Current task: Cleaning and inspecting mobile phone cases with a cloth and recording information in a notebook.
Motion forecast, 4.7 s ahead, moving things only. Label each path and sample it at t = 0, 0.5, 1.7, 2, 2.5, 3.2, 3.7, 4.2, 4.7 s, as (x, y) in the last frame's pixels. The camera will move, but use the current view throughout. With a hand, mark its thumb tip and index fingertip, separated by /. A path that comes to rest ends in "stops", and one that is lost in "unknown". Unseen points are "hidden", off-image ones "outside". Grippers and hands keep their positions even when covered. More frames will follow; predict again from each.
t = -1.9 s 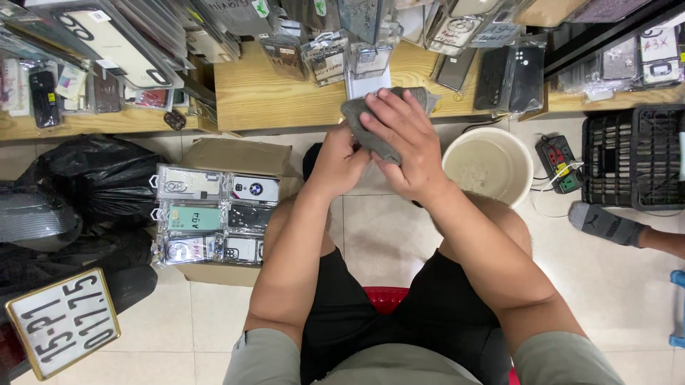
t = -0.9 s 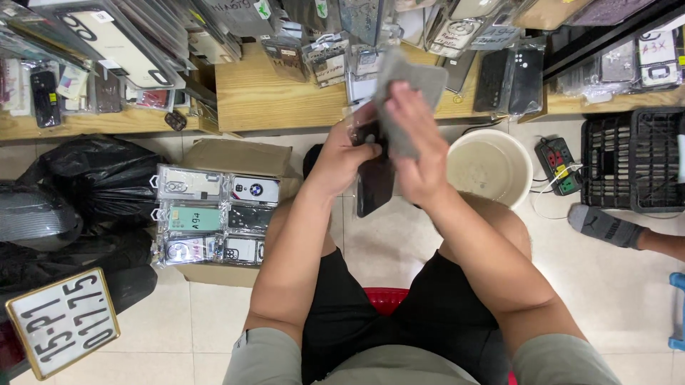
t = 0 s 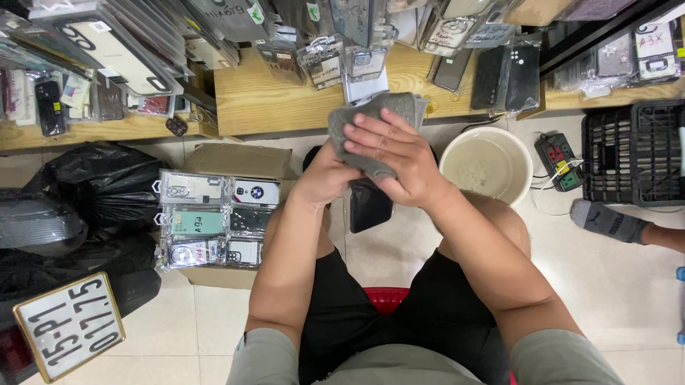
gray cleaning cloth: (375, 128) (409, 114) (418, 104) (360, 121) (405, 108) (354, 126) (408, 95) (344, 139) (343, 134)
black phone case in clear plastic sleeve: (368, 187) (371, 176) (366, 162) (363, 180) (369, 167) (371, 170) (373, 172) (344, 175) (337, 131)
left hand: (367, 171)/(371, 123) (371, 164)/(371, 104) (363, 143)/(357, 92) (326, 115)/(348, 97) (329, 113)/(361, 88) (317, 107)/(349, 87) (344, 123)/(364, 91) (308, 109)/(330, 75) (304, 114)/(322, 83)
right hand: (373, 174)/(344, 145) (416, 107)/(398, 102) (433, 95)/(416, 111) (355, 159)/(338, 124) (419, 97)/(401, 108) (352, 156)/(332, 122) (425, 91)/(412, 95) (333, 190)/(313, 149) (349, 181)/(325, 140)

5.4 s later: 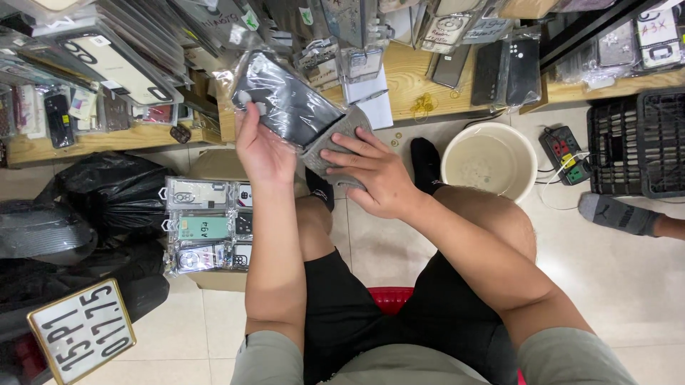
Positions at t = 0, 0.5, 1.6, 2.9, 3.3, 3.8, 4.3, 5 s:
gray cleaning cloth: (340, 145) (389, 129) (353, 144) (336, 167) (369, 127) (412, 109) (407, 132) (422, 122)
black phone case in clear plastic sleeve: (287, 101) (314, 98) (325, 107) (325, 103) (369, 112) (353, 118) (356, 102) (391, 69)
left hand: (251, 100)/(251, 93) (317, 114)/(309, 103) (290, 113)/(321, 98) (305, 124)/(319, 116) (325, 122)/(364, 107) (331, 129)/(334, 96) (325, 111)/(331, 87) (311, 110)/(314, 118)
right hand: (342, 185)/(326, 172) (401, 98)/(385, 108) (358, 177)/(334, 145) (338, 220)/(319, 173) (352, 169)/(338, 126) (435, 82)/(424, 90) (387, 119)/(397, 126) (408, 97)/(419, 111)

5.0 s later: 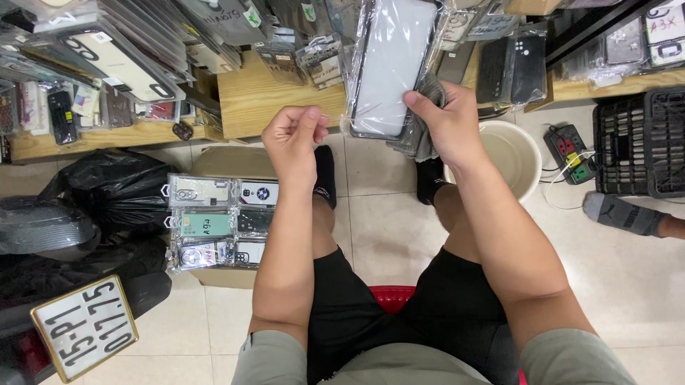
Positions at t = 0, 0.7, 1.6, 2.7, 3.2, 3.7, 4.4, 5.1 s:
gray cleaning cloth: (424, 120) (437, 106) (422, 121) (367, 124) (388, 106) (464, 71) (384, 94) (434, 104)
black phone case in clear plastic sleeve: (394, 66) (410, 64) (382, 75) (326, 80) (376, 95) (412, 140) (365, 119) (367, 143)
left hand: (312, 107)/(315, 115) (331, 123)/(336, 122) (350, 93)/(356, 74) (319, 118)/(315, 85) (343, 136)/(382, 106) (394, 177)/(396, 115) (350, 125)/(360, 94) (363, 142)/(363, 103)
right hand: (411, 95)/(421, 109) (426, 79)/(446, 98) (404, 97)/(426, 112) (378, 162)/(360, 132) (367, 151)/(350, 112) (486, 65)/(464, 54) (377, 131)/(373, 88) (446, 110)/(426, 86)

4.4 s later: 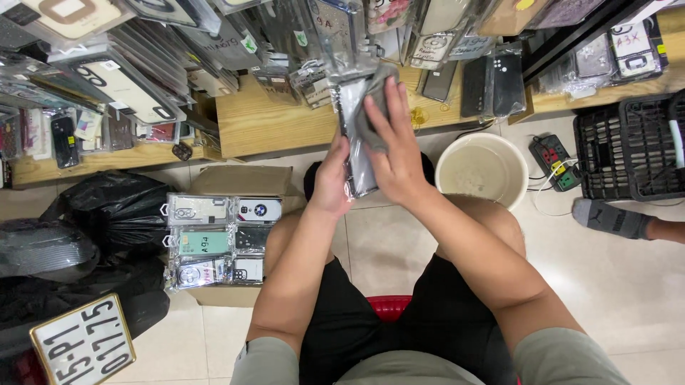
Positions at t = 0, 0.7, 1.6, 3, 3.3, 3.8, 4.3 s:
gray cleaning cloth: (375, 107) (419, 114) (381, 133) (404, 120) (363, 148) (370, 136) (396, 137)
black phone case in clear plastic sleeve: (358, 130) (361, 153) (352, 163) (367, 172) (359, 202) (361, 194) (350, 186)
left hand: (345, 137)/(353, 108) (357, 152)/(355, 117) (364, 170)/(367, 174) (369, 167)/(378, 133) (362, 176)/(373, 127) (358, 187)/(362, 143) (346, 173)/(348, 111)
right hand: (369, 141)/(364, 101) (430, 119)/(411, 98) (381, 165)/(358, 136) (415, 107)/(404, 115) (369, 206)/(330, 161) (381, 191)/(349, 147) (400, 132)/(387, 125)

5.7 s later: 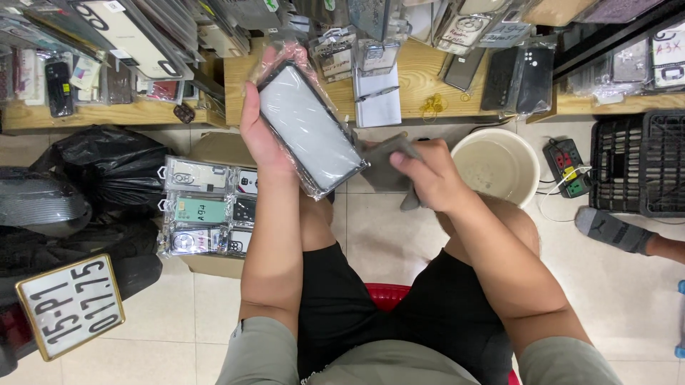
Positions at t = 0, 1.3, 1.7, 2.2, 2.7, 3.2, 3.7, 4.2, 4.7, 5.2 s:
gray cleaning cloth: (390, 166) (412, 94) (369, 151) (340, 154) (404, 126) (406, 107) (373, 127) (416, 78) (424, 76) (429, 63)
black phone case in clear plastic sleeve: (308, 126) (387, 174) (330, 131) (323, 116) (369, 143) (341, 117) (364, 124) (397, 158) (353, 131) (305, 116)
left hand: (249, 75)/(280, 53) (373, 121)/(397, 108) (308, 80)/(324, 89) (306, 92)/(325, 92) (365, 115)/(350, 82) (317, 91)/(314, 71) (319, 110)/(373, 95) (399, 162)/(395, 102) (332, 134)/(332, 88) (279, 109)/(272, 79)
right hand: (392, 155)/(384, 164) (421, 101)/(407, 82) (382, 155)/(359, 134) (339, 188)/(326, 155) (411, 115)/(393, 102) (394, 174)/(372, 121) (354, 187)/(329, 138) (441, 82)/(428, 61) (460, 44)/(443, 46) (458, 52)/(454, 56)

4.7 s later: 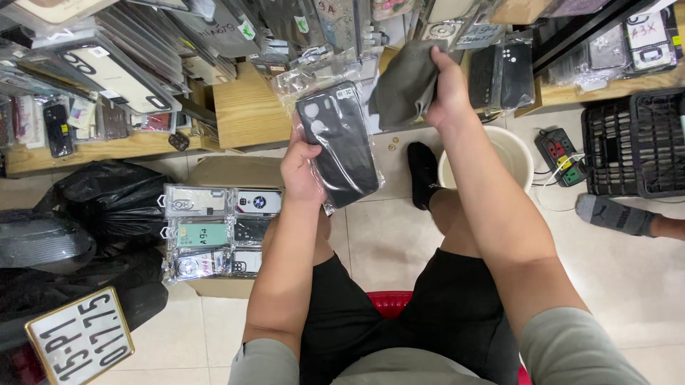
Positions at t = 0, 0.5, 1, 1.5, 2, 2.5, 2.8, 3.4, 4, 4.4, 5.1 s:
gray cleaning cloth: (405, 83) (409, 71) (410, 60) (404, 58) stops
black phone case in clear plastic sleeve: (337, 144) (290, 134) (298, 140) (315, 138) (317, 134) (323, 135) (321, 139) (300, 252) (292, 287) (274, 329) (274, 329)
white lined notebook: (370, 109) (370, 109) (370, 109) (370, 109) (370, 109) (370, 109) (359, 96) (355, 174) outside outside outside
pen: (355, 105) (355, 105) (355, 105) (355, 105) (371, 103) (384, 102) (362, 107) (366, 200) outside hidden hidden
left hand: (318, 149)/(314, 106) (264, 131)/(256, 102) (275, 135)/(264, 98) (294, 133)/(282, 92) (298, 133)/(290, 92) (301, 131)/(290, 95) (297, 132)/(287, 101) (282, 239)/(258, 207) (280, 284)/(230, 264) (320, 371)/(314, 299) (370, 380)/(331, 316)
right hand: (435, 50)/(418, 54) (435, 58)/(432, 61) (435, 29)/(431, 38) (391, 124)/(391, 113) (375, 112)/(376, 110) (379, 119)/(390, 124) (365, 120)/(372, 124) (386, 156)/(396, 153) (416, 319)/(417, 313) (403, 343)/(406, 337) (398, 347)/(410, 343)

